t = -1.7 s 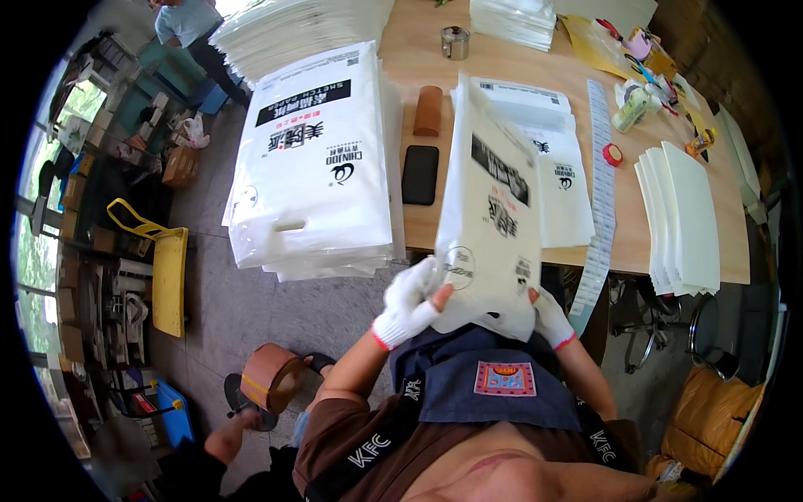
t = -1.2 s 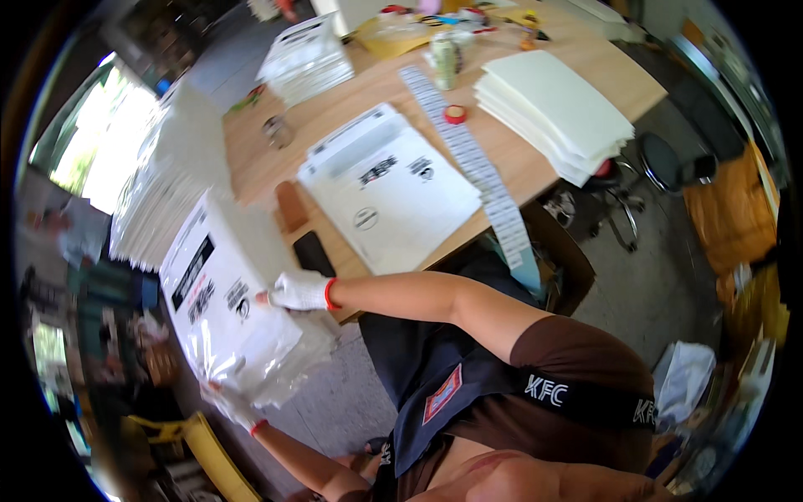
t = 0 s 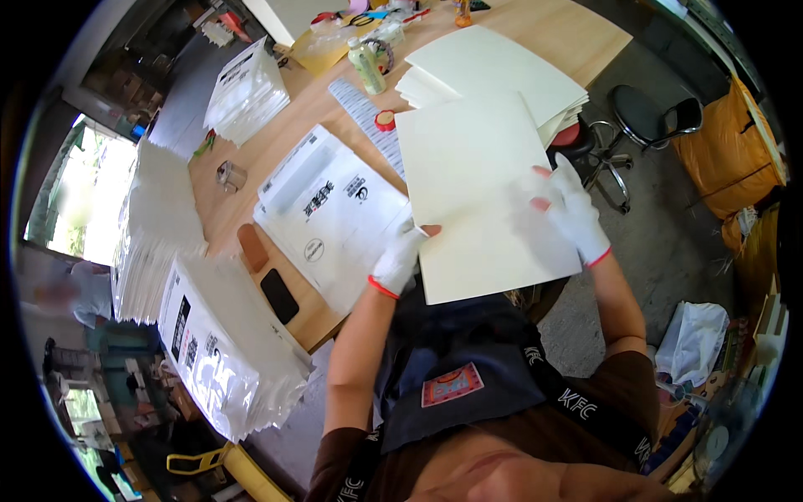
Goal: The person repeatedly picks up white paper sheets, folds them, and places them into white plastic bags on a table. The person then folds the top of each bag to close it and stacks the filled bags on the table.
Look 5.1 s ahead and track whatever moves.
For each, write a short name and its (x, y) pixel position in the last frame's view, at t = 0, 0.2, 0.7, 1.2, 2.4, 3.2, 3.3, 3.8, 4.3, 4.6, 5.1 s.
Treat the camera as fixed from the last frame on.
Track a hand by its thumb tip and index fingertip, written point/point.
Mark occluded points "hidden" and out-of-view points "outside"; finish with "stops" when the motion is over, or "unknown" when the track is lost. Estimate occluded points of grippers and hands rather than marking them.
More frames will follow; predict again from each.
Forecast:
printed white plastic bag: (334, 220) (334, 220) (334, 220) (334, 220) (327, 224) (339, 209) (337, 205) (355, 269) (385, 306) (366, 263) (366, 263)
bundle of white paper sheets: (487, 198) (470, 201) (431, 195) (454, 214) (427, 251) (373, 211) (359, 206) (385, 296) (388, 311) (366, 263) (366, 263)
left hand: (437, 224)/(442, 215) (445, 246)/(431, 219) (480, 283)/(452, 245) (414, 243)/(408, 230) (325, 227)/(324, 219) (434, 263)/(434, 253) (421, 263)/(424, 247) (376, 339)/(372, 337) (407, 399)/(401, 402) (390, 371)/(385, 375) (445, 296)/(440, 291)
right hand: (530, 208)/(529, 182) (508, 221)/(500, 194) (456, 241)/(467, 230) (463, 218)/(474, 220) (443, 259)/(459, 247) (387, 241)/(383, 235) (387, 247)/(380, 237) (456, 273)/(456, 265) (496, 340)/(501, 331) (475, 311)/(483, 307) (493, 244)/(492, 230)

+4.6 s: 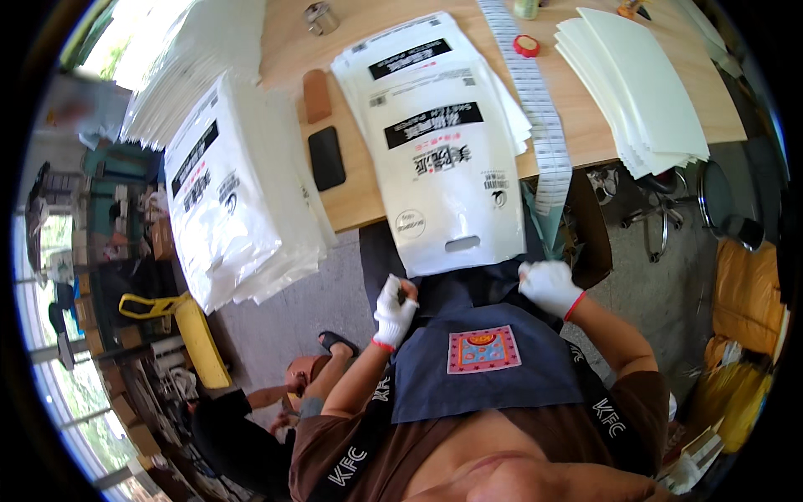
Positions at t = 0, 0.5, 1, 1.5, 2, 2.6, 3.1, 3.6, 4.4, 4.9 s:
printed white plastic bag: (447, 168) (447, 168) (447, 168) (448, 168) (450, 193) (450, 192) (427, 183) (218, 185) (212, 193) (212, 193)
bundle of white paper sheets: (447, 168) (447, 168) (447, 168) (448, 168) (451, 193) (451, 192) (429, 182) (222, 183) hidden hidden
red tape roll: (526, 45) (526, 45) (526, 45) (526, 45) (526, 45) (526, 45) (526, 45) (526, 45) (523, 51) (509, 29)
long strip of sticker labels: (543, 110) (543, 110) (543, 110) (543, 110) (543, 110) (543, 110) (543, 110) (543, 110) (526, 78) (559, 88)
small white sticker label: hidden hidden (555, 219) (560, 204) (395, 124) (384, 128) hidden hidden hidden hidden
left hand: (412, 289)/(406, 291) (509, 241)/(505, 233) (543, 204)/(544, 208) (436, 224)/(423, 210) (427, 277)/(427, 276) (430, 279)/(430, 275) (375, 251)/(376, 236) (189, 280)/(187, 272) (534, 201)/(539, 168) (539, 201)/(546, 171)
right hand: (526, 270)/(534, 271) (559, 216)/(562, 202) (563, 227)/(572, 219) (560, 218)/(562, 214) (397, 130)/(397, 133) (386, 117)/(386, 108) (497, 224)/(493, 226) (259, 195)/(281, 194) (512, 57)/(527, 44) (497, 60)/(507, 36)

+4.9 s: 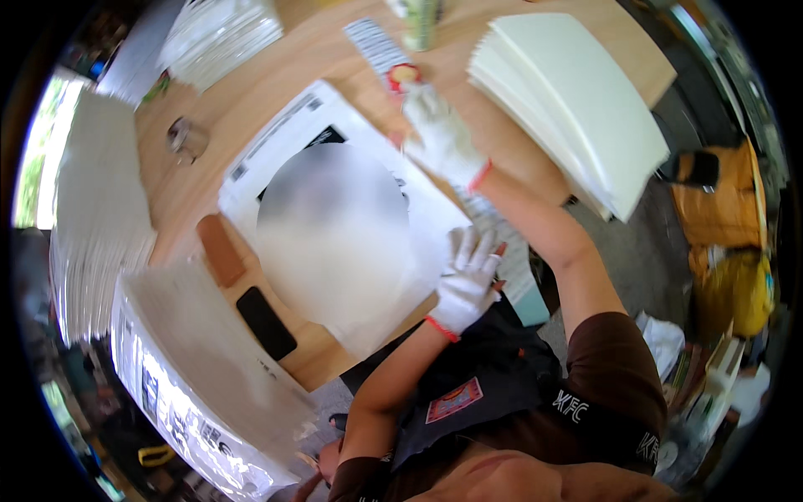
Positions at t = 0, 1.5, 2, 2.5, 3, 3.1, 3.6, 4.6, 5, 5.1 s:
printed white plastic bag: (341, 220) (341, 220) (343, 228) (345, 222) (403, 275) (402, 280) (395, 347) (397, 318) (395, 303) (395, 303)
bundle of white paper sheets: (583, 107) (541, 215) (502, 268) (441, 289) (460, 307) (432, 278) (392, 332) (396, 315) (395, 303) (395, 303)
long strip of sticker labels: (470, 195) (470, 195) (470, 195) (470, 195) (470, 195) (470, 195) (470, 195) (470, 195) (492, 194) (489, 205)
left hand: (500, 286)/(499, 254) (521, 320)/(517, 273) (368, 264)/(363, 253) (330, 224)/(330, 210) (463, 338)/(476, 333) (503, 333)/(504, 335) (467, 372)/(467, 370) (404, 405)/(398, 412) (451, 366)/(447, 360) (476, 331)/(467, 317)
right hand: (405, 138)/(408, 100) (543, 288)/(540, 258) (531, 301)/(521, 282) (488, 318)/(492, 296) (467, 287)/(454, 272) (443, 283)/(434, 261) (492, 339)/(492, 331) (509, 345)/(518, 340) (524, 260)/(529, 232) (527, 268)/(530, 243)

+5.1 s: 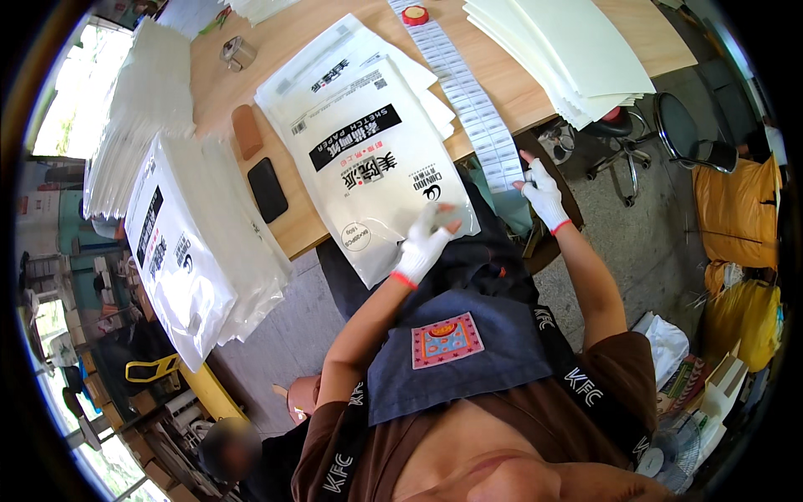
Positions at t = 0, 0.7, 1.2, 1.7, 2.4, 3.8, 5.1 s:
printed white plastic bag: (376, 173) (376, 173) (385, 196) (388, 195) (367, 194) (168, 249) (168, 249)
bundle of white paper sheets: (376, 173) (376, 173) (385, 196) (387, 195) (365, 194) hidden hidden
bundle of white paper sheets: (577, 38) (577, 38) (577, 38) (577, 38) (577, 38) (574, 36) (515, 123)
long strip of sticker labels: (474, 107) (462, 91) stops
small white sticker label: hidden (526, 187) (332, 170) (310, 152) hidden hidden hidden
left hand: (453, 221)/(448, 210) (443, 222)/(435, 207) (392, 281)/(393, 279) (398, 287)/(399, 286) (341, 275)/(338, 266) (378, 223)/(377, 215) (523, 209)/(516, 149)
right hand: (517, 186)/(522, 164) (525, 199)/(529, 191) (337, 163)/(335, 166) (312, 148)/(314, 149) (448, 216)/(443, 208) (584, 100)/(584, 84) (517, 160)/(510, 147)

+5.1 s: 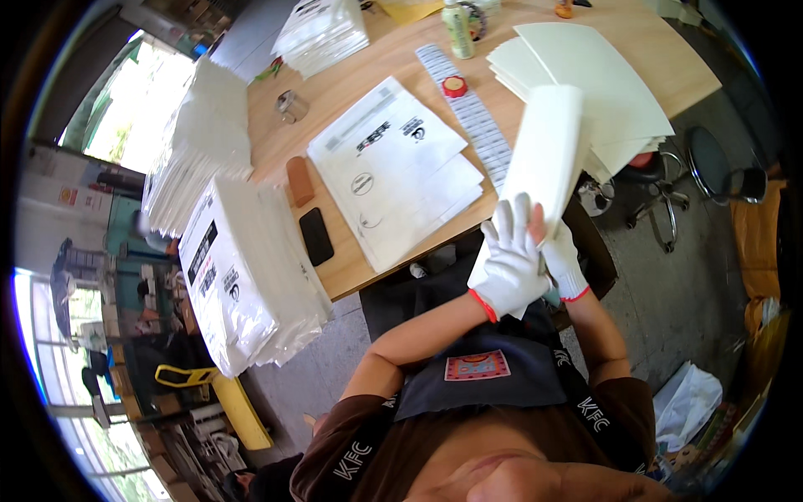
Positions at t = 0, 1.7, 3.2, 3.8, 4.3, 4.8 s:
printed white plastic bag: (389, 161) (388, 165) (430, 264) (410, 232) stops
bundle of white paper sheets: (537, 182) (460, 236) (428, 270) (410, 232) stops
long strip of sticker labels: (487, 138) (487, 138) (487, 138) (487, 138) (512, 165) (499, 174)
left hand: (541, 266)/(533, 210) (428, 228)/(431, 227) (407, 357)/(405, 359) (406, 350)/(406, 352) (495, 268)/(494, 259) (515, 253)/(519, 248)
right hand: (534, 220)/(531, 207) (459, 224)/(462, 223) (525, 316)/(531, 310) (516, 313)/(523, 311) (547, 239)/(545, 220) (533, 264)/(540, 256)

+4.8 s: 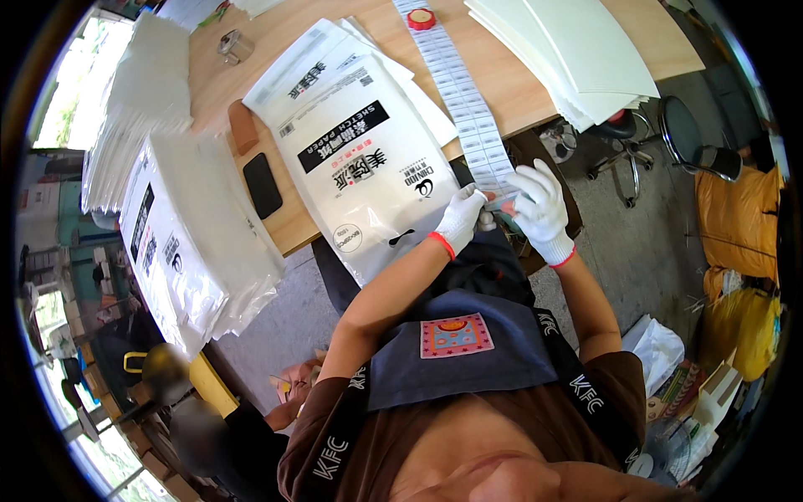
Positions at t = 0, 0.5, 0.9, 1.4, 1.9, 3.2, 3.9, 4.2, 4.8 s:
printed white plastic bag: (368, 174) (372, 173) (376, 191) (375, 189) (388, 185) (167, 251) stops
bundle of white paper sheets: (368, 174) (372, 173) (377, 191) (376, 188) (390, 183) hidden hidden hidden hidden
bundle of white paper sheets: (583, 40) (583, 40) (583, 40) (583, 40) (583, 40) (583, 40) (584, 33) (571, 75) (516, 123)
long strip of sticker labels: (469, 113) (448, 84) stops
small white sticker label: (499, 201) (453, 179) (306, 151) hidden hidden hidden hidden hidden hidden
left hand: (485, 197)/(488, 192) (369, 263)/(361, 260) (391, 289)/(391, 294) (393, 287)/(393, 294) (376, 267)/(373, 254) (290, 321)/(282, 317) (441, 191)/(448, 177) (504, 122)/(516, 126) (513, 217)/(498, 148)
right hand: (508, 210)/(516, 203) (457, 191)/(457, 190) (309, 149)/(311, 152) (308, 141)/(311, 131) (445, 165)/(453, 150) (376, 160)/(378, 158) (574, 83)/(579, 70) (537, 153)/(547, 148) (503, 167)/(501, 153)

